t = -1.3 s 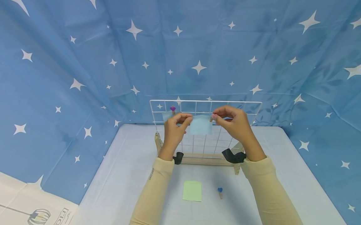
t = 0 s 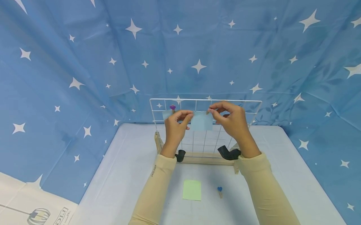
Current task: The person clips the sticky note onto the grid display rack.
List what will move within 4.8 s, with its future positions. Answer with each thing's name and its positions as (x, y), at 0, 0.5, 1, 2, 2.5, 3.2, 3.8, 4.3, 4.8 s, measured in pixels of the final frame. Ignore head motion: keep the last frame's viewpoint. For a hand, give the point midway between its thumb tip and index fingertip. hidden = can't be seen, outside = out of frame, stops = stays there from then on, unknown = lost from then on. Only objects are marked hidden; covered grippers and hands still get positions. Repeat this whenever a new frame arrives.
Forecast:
left hand: (196, 113) (196, 113) (196, 112) (194, 114) (192, 117) (189, 124) (188, 132) (188, 136) (186, 142)
right hand: (213, 109) (210, 109) (206, 108) (214, 111) (216, 117) (219, 124) (222, 131) (224, 135) (224, 141)

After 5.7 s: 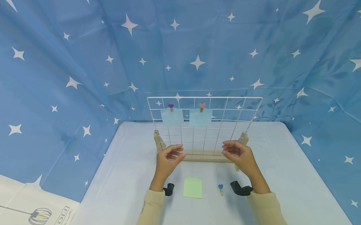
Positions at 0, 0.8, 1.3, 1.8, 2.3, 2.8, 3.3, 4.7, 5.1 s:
left hand: (186, 151) (188, 157) (188, 161) (188, 164) (188, 167) (188, 170) (187, 173) (188, 179) (187, 177)
right hand: (226, 149) (226, 156) (227, 160) (229, 165) (229, 169) (228, 172) (227, 178) (224, 187) (225, 187)

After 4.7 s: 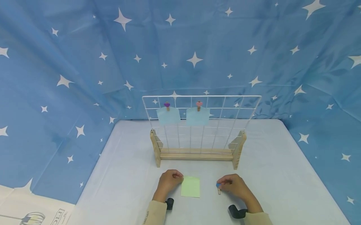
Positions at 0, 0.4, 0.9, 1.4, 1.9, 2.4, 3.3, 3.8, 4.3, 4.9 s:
green sticky note: (191, 187) (191, 184) (191, 180) (192, 177) (193, 175) (194, 174) (198, 169) (199, 166) (199, 165) (201, 161)
blue heart clothespin: (218, 187) (218, 187) (220, 181) (225, 169) (226, 165) (228, 163) (230, 157) (232, 155) (233, 153) (234, 148)
left hand: (185, 179) (184, 177) (186, 174) (187, 171) (187, 168) (188, 168) (191, 161) (192, 158) (193, 157) (195, 153)
right hand: (222, 187) (223, 186) (226, 181) (230, 169) (230, 164) (231, 161) (234, 157) (236, 155) (237, 152) (237, 148)

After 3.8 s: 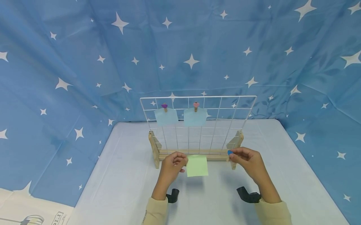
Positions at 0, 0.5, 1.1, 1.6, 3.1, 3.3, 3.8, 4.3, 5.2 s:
green sticky note: (197, 166) (197, 165) (199, 161) (201, 160) (207, 153) (208, 152) (210, 149) (214, 144) (221, 139)
blue heart clothespin: (229, 154) (230, 152) (231, 148) (233, 147) (237, 140) (238, 139) (239, 137) (239, 135) (241, 129)
left hand: (190, 159) (192, 157) (193, 154) (195, 152) (201, 145) (201, 144) (204, 141) (207, 136) (215, 131)
right hand: (233, 154) (234, 152) (234, 147) (237, 146) (241, 139) (241, 139) (242, 137) (243, 134) (246, 127)

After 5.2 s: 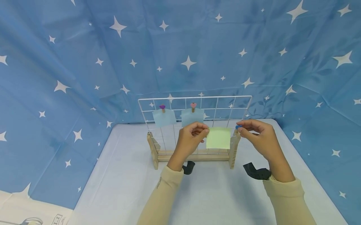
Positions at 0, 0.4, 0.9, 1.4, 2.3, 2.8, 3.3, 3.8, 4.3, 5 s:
green sticky note: (218, 138) (220, 136) (222, 132) (222, 129) (222, 125) (223, 122) (224, 120) (223, 119) (222, 116) (222, 116)
blue heart clothespin: (237, 128) (237, 126) (237, 122) (237, 118) (236, 113) (235, 110) (234, 108) (231, 107) (226, 106) (226, 106)
left hand: (212, 130) (214, 128) (216, 125) (216, 122) (215, 118) (216, 116) (218, 112) (218, 111) (217, 110) (215, 114)
right hand: (242, 126) (242, 124) (242, 120) (241, 116) (240, 111) (240, 108) (240, 107) (237, 104) (232, 104) (233, 105)

